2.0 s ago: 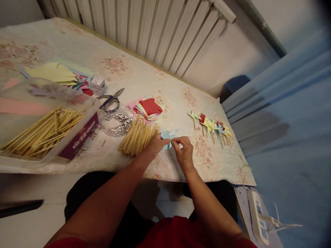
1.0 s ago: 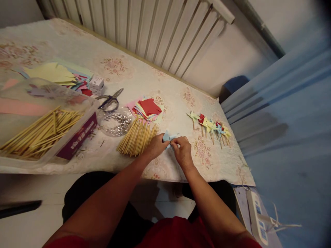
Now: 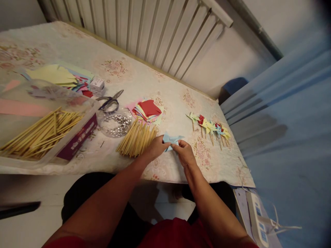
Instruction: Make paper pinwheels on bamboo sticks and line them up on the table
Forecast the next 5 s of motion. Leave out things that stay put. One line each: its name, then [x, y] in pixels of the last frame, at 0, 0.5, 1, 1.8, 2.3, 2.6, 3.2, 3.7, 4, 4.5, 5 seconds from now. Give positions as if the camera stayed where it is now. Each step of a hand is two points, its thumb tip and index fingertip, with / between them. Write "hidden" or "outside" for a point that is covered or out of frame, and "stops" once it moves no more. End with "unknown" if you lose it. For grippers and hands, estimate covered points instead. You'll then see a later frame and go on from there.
light blue paper pinwheel: [172, 141] [172, 141] [172, 142] [176, 146] [182, 174] [182, 176] [169, 194] [166, 214] [168, 217] [175, 217] [179, 220]
bamboo stick: hidden hidden hidden hidden [152, 143] [153, 143] [159, 142] [168, 145] [176, 152] [203, 182] [211, 189]
left hand: [171, 143]/[170, 144] [170, 144]/[170, 142] [172, 145]/[172, 143] [176, 149]/[175, 148] [180, 176]/[180, 173] [180, 180]/[180, 177] [172, 200]/[169, 190] [171, 219]/[168, 205] [172, 222]/[169, 210] [180, 224]/[176, 211] [185, 226]/[181, 213]
right hand: [172, 144]/[173, 145] [172, 144]/[172, 145] [171, 145]/[173, 146] [185, 144]/[182, 147] [157, 150]/[153, 147] [157, 148]/[152, 146] [156, 148]/[155, 148] [169, 153]/[167, 151] [179, 159]/[176, 155] [203, 184]/[197, 176] [210, 189]/[205, 184]

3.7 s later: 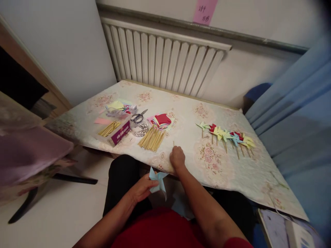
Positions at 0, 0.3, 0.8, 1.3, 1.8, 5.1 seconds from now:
light blue paper pinwheel: [158, 181] [159, 184] [164, 185] [165, 186] [168, 180] hidden
bamboo stick: [174, 145] [180, 151] [189, 166] [191, 169] [191, 171] [206, 151]
left hand: [160, 183]/[161, 179] [160, 186]/[161, 182] [166, 188]/[167, 183] [167, 188]/[169, 184] [170, 182]/[170, 180] unknown
right hand: [175, 152]/[174, 150] [183, 158]/[181, 154] [188, 167]/[186, 162] [190, 169]/[189, 167] [190, 171]/[188, 166] [206, 150]/[207, 147]

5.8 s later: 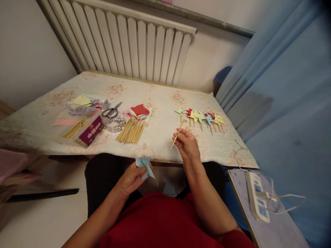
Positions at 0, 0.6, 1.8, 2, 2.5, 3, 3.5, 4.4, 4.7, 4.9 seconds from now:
light blue paper pinwheel: [145, 167] [145, 166] [149, 159] [149, 157] [150, 155] [148, 157] [144, 157] stops
bamboo stick: [177, 134] [178, 135] [177, 137] [172, 141] [167, 147] [166, 156] [159, 161] [150, 153] stops
right hand: [177, 133]/[178, 130] [177, 134]/[179, 131] [175, 137]/[179, 134] [172, 140]/[175, 136] [165, 147]/[168, 143] [172, 153]/[171, 147] [162, 161]/[158, 164] [149, 157]/[151, 156] stops

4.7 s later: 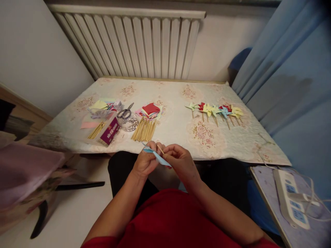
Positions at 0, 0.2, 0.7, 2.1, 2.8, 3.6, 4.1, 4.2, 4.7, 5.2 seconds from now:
bamboo stick: [162, 151] [162, 151] [161, 152] [161, 153] [161, 153] [161, 153] [161, 152] [161, 152] [165, 153] [168, 155]

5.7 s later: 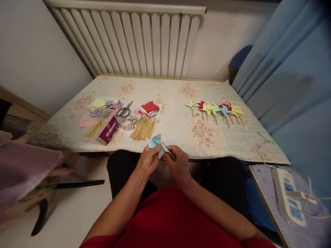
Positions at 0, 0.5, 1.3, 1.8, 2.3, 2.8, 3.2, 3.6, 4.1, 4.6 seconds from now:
light blue paper pinwheel: [158, 145] [162, 144] [158, 142] [157, 142] [157, 142] [162, 139] [164, 139] [163, 140] stops
left hand: [163, 146]/[160, 145] [168, 146]/[165, 145] [162, 143]/[158, 140] [160, 143]/[157, 139] [159, 143]/[156, 140] [159, 144]/[159, 145] [161, 146]/[159, 147] [164, 147]/[161, 149] [168, 148]/[165, 152] [170, 148]/[166, 153]
right hand: [165, 153]/[162, 150] [168, 152]/[165, 151] [168, 155]/[167, 155] [168, 158]/[168, 159] [169, 158]/[169, 162] [171, 156]/[172, 158] stops

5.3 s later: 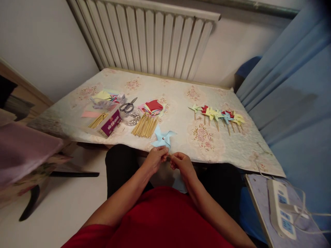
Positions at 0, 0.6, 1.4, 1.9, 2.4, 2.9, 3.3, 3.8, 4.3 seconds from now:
light blue paper pinwheel: [163, 139] [163, 139] [162, 137] [177, 130] [187, 117] [185, 111] [184, 106] stops
bamboo stick: [169, 156] [169, 155] [168, 153] [181, 143] [189, 128] [186, 121] [185, 115] [185, 112] [184, 112]
left hand: [170, 149]/[167, 153] [170, 149]/[166, 154] [170, 146]/[166, 150] [169, 144]/[167, 147] [166, 137]/[166, 139] stops
right hand: [171, 156]/[171, 159] [169, 157]/[171, 159] [170, 157]/[171, 159] [183, 148]/[182, 150] [191, 133]/[190, 135] [188, 125]/[186, 126] [187, 118]/[185, 120] [184, 113]/[187, 114] [186, 114]/[186, 115]

